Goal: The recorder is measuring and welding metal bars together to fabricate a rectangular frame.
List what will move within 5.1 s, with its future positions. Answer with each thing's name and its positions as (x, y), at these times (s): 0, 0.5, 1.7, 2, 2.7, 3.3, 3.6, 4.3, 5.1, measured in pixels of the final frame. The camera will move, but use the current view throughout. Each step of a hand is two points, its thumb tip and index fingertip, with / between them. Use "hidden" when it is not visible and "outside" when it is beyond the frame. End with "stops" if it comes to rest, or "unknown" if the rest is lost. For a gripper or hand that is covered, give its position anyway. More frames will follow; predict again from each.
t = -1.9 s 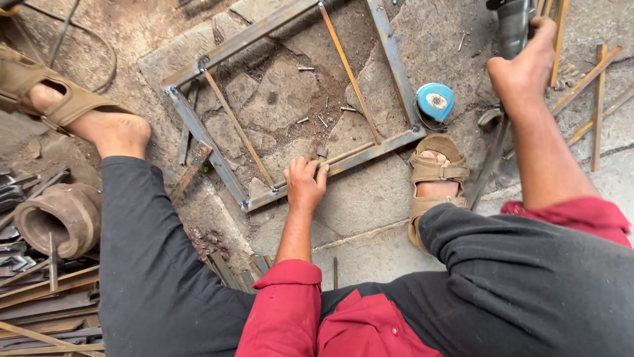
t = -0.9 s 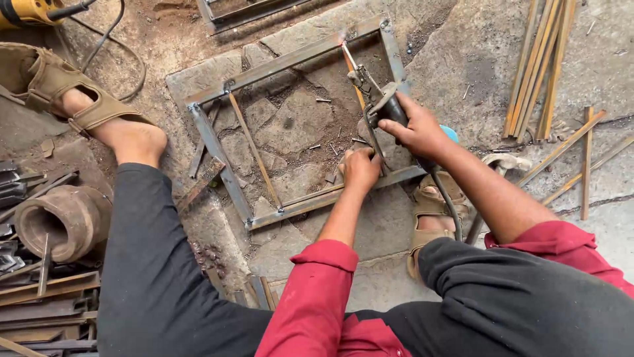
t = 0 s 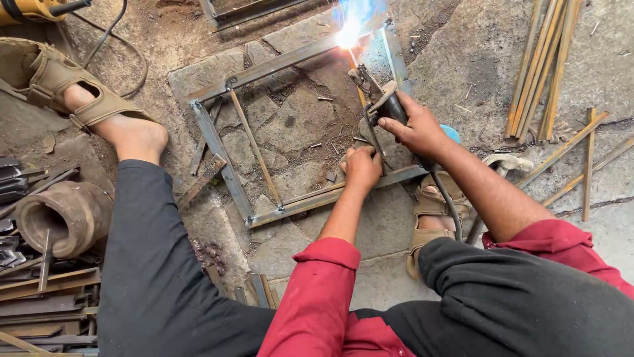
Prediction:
black welding electrode holder: (387, 103) (419, 100) (484, 124) stops
thin dark metal bar: (319, 192) (319, 192) (338, 181) (334, 180) (293, 73) (290, 78) (293, 76) (321, 118) (339, 194)
left hand: (380, 154)/(376, 152) (382, 156)/(373, 159) (328, 184)/(329, 180) (329, 184)/(327, 179) (300, 77)/(300, 70) (295, 82)/(294, 76) (296, 78)/(293, 72) (321, 125)/(318, 117) (349, 190)/(342, 187)
right hand: (381, 123)/(392, 89) (410, 116)/(430, 88) (408, 158)/(413, 150) (410, 160)/(412, 151) (408, 172)/(409, 161) (413, 170)/(415, 159) (413, 170)/(415, 159) (422, 165)/(423, 156) (421, 171)/(422, 161)

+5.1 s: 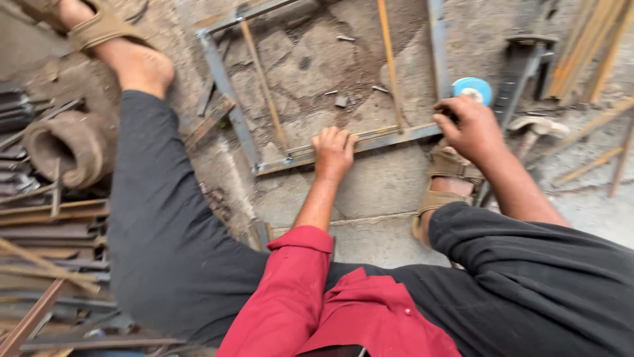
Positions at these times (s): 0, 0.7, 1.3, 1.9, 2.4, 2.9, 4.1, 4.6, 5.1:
black welding electrode holder: (520, 67) (520, 67) (520, 67) (520, 67) (520, 67) (520, 67) (506, 163) (488, 185) (465, 186)
thin dark metal bar: (343, 141) (349, 140) (362, 138) (357, 140) (364, 138) (366, 119) stops
left hand: (354, 138)/(347, 135) (356, 139)/(349, 135) (359, 139)/(352, 136) (357, 140)/(350, 137) (360, 131)/(352, 130) (402, 84)/(397, 85) (399, 84)/(389, 86) stops
right hand: (435, 119)/(438, 108) (415, 113)/(423, 109) (394, 108)/(407, 104) (389, 110)/(406, 107) (392, 109)/(409, 108) (404, 106)/(419, 103) (501, 193)/(520, 158) (492, 212)/(494, 182) (468, 210)/(469, 178)

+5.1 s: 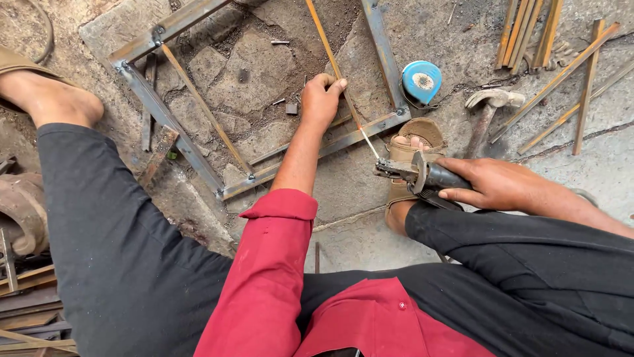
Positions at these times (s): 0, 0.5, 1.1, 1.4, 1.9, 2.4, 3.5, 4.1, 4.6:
black welding electrode holder: (431, 176) (430, 177) (467, 120) (623, 17) stops
blue tape measure: (421, 81) (421, 81) (421, 81) (421, 81) (446, 78) (362, 157) (298, 134) (304, 131) (330, 138)
left hand: (344, 81)/(336, 84) (340, 81)/(334, 85) (342, 81)/(334, 86) (342, 82)/(334, 85) (382, 125)/(369, 116) (377, 154)/(363, 138) (315, 130)/(309, 129) (324, 128)/(316, 128) (358, 124)/(336, 126)
right hand: (441, 196)/(436, 160) (441, 196)/(435, 159) (469, 145)/(486, 113) (475, 85)/(479, 52) (434, 83)/(454, 56) (386, 148)/(383, 149) (411, 122)/(411, 117) (420, 114)/(417, 114) (401, 127)/(399, 111)

